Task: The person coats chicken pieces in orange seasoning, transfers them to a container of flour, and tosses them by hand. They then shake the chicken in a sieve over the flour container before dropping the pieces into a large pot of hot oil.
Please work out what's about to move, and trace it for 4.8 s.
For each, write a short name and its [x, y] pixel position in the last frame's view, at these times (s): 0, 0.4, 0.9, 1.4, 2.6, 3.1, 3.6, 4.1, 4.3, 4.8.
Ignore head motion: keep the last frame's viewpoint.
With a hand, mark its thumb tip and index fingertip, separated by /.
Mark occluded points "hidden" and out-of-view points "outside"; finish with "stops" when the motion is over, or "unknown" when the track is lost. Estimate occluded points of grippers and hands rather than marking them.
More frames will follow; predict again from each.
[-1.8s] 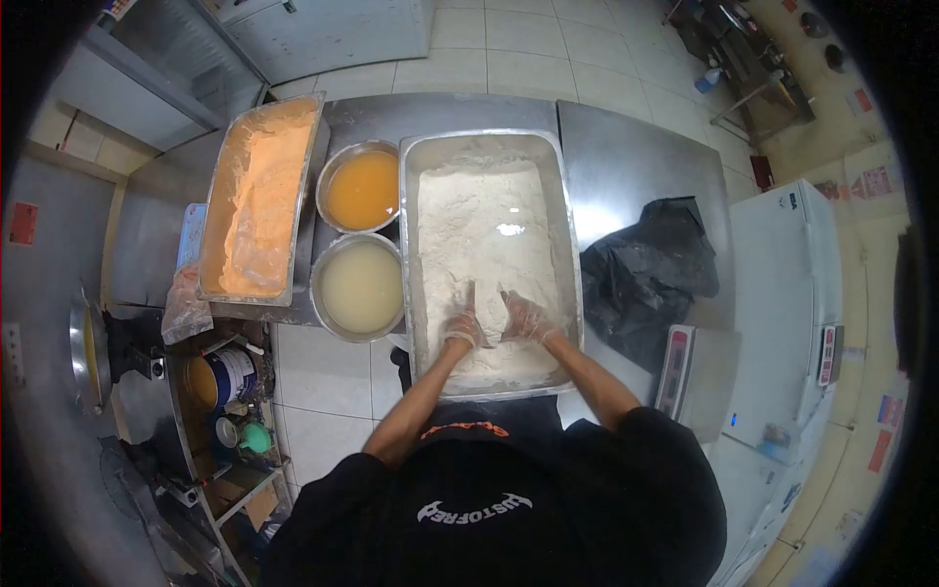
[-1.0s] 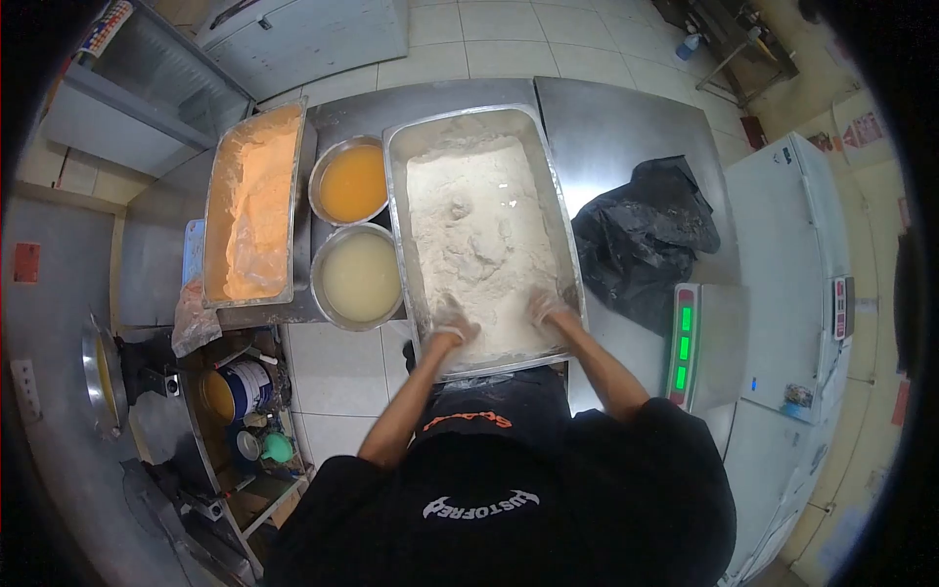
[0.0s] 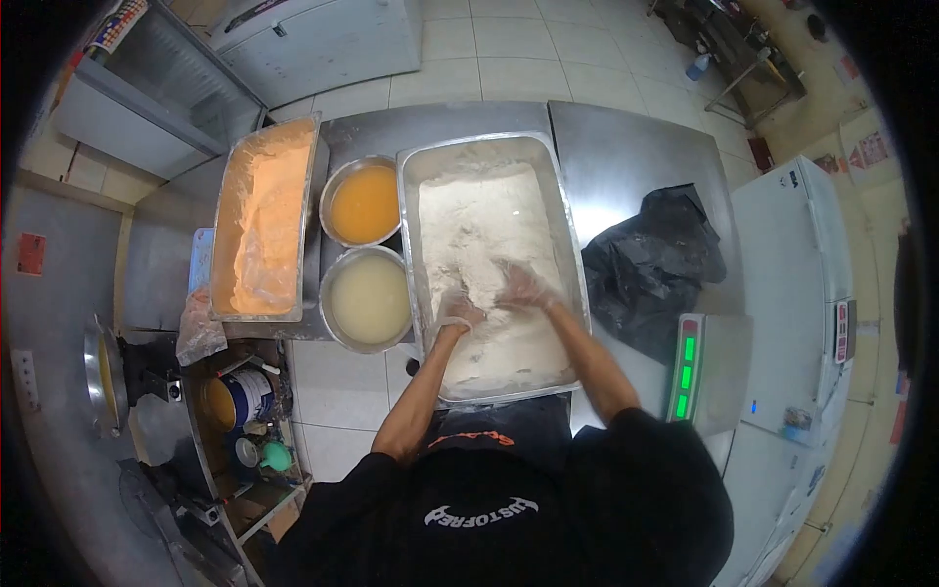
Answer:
left hand: [481, 310]/[466, 289] [462, 288]/[452, 262] [489, 369]/[463, 323] [476, 321]/[463, 311] [475, 313]/[466, 291] [472, 321]/[464, 290] [489, 337]/[472, 318] [493, 343]/[472, 326] [474, 331]/[470, 327] [479, 302]/[462, 278]
right hand: [496, 291]/[501, 250] [471, 292]/[467, 258] [514, 360]/[519, 324] [524, 306]/[526, 298] [492, 291]/[511, 254] [496, 319]/[495, 273] [511, 329]/[518, 317] [517, 339]/[522, 336] [525, 324]/[526, 328] [512, 298]/[534, 275]

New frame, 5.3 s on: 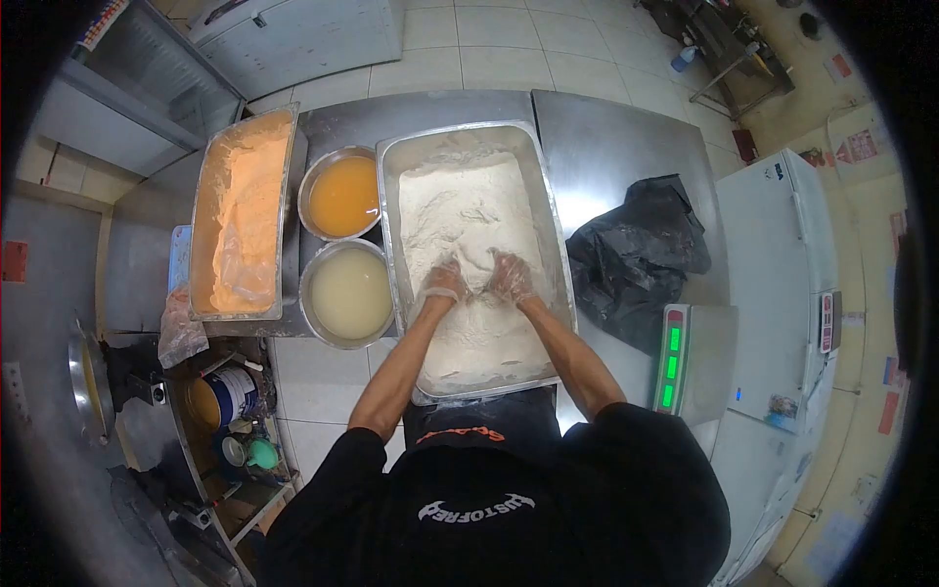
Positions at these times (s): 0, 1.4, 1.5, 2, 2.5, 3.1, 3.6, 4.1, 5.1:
left hand: [457, 279]/[452, 264] [466, 307]/[446, 292] [465, 327]/[438, 300] [463, 342]/[457, 333] [457, 285]/[436, 257] [429, 211]/[412, 186] [435, 273]/[428, 252] [458, 318]/[450, 304] [449, 324]/[451, 325]
right hand: [494, 271]/[498, 258] [504, 324]/[506, 296] [513, 324]/[516, 307] [510, 314]/[510, 313] [482, 291]/[495, 246] [444, 270]/[440, 235] [443, 194]/[434, 185] [485, 299]/[489, 273] [499, 320]/[495, 316]

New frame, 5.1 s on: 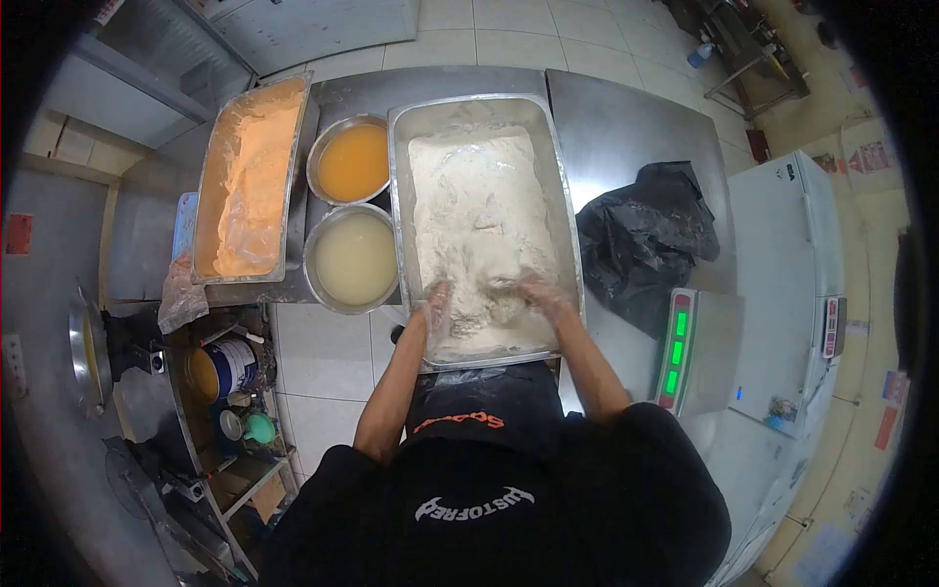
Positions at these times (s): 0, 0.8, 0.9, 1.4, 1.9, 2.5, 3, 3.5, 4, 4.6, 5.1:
left hand: [454, 292]/[456, 294] [463, 221]/[453, 192] [467, 250]/[452, 208] [469, 336]/[462, 293] [466, 270]/[443, 270] [466, 300]/[461, 302] [447, 226]/[436, 214] [454, 248]/[443, 241] [479, 330]/[456, 282] [482, 310]/[459, 298] [482, 304]/[467, 312]
right hand: [505, 287]/[501, 285] [490, 251]/[495, 212] [491, 253]/[493, 205] [519, 323]/[521, 290] [519, 293]/[519, 276] [494, 298]/[497, 295] [489, 233]/[513, 205] [472, 256]/[490, 226] [513, 297]/[509, 273] [504, 326]/[518, 292] [504, 307]/[513, 298]

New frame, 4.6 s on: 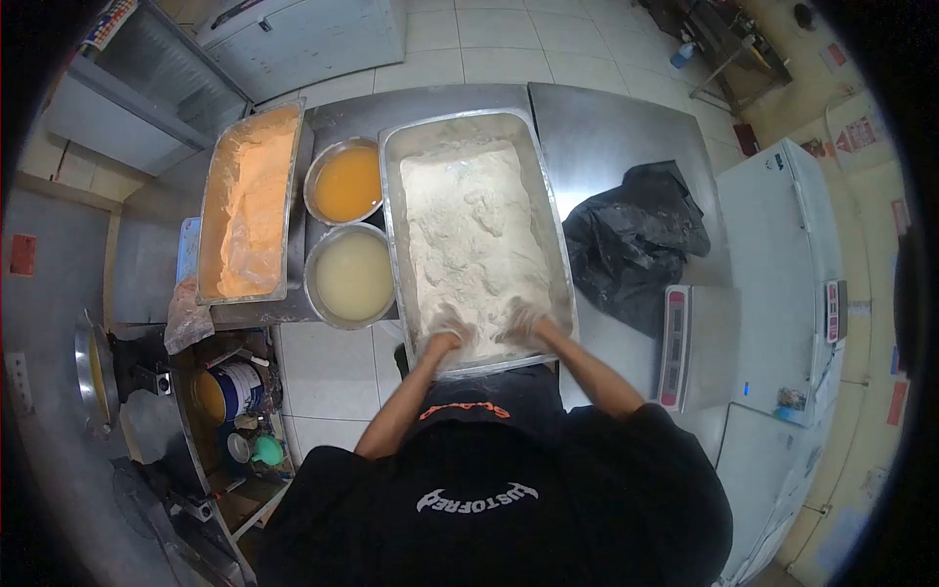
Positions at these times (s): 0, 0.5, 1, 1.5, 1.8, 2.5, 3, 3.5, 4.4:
flour-coated chicken piece: hidden hidden hidden hidden hidden [447, 307] [432, 290] [450, 280] [438, 259]
flour-coated chicken piece: hidden hidden hidden hidden hidden [497, 251] [492, 255] [477, 257] [497, 250]
left hand: [478, 319]/[456, 310] [477, 313]/[463, 323] [449, 223]/[436, 214] [466, 300]/[460, 281] [455, 279]/[443, 268] [455, 321]/[445, 290] [439, 288]/[425, 264] [450, 298]/[452, 287] [431, 265]/[429, 261]
right hand: [502, 335]/[514, 301] [499, 315]/[508, 306] [473, 211]/[499, 185] [491, 275]/[494, 248] [473, 272]/[475, 250] [515, 235]/[502, 239] [489, 264]/[494, 252] [479, 262]/[483, 250] [493, 259]/[498, 254]

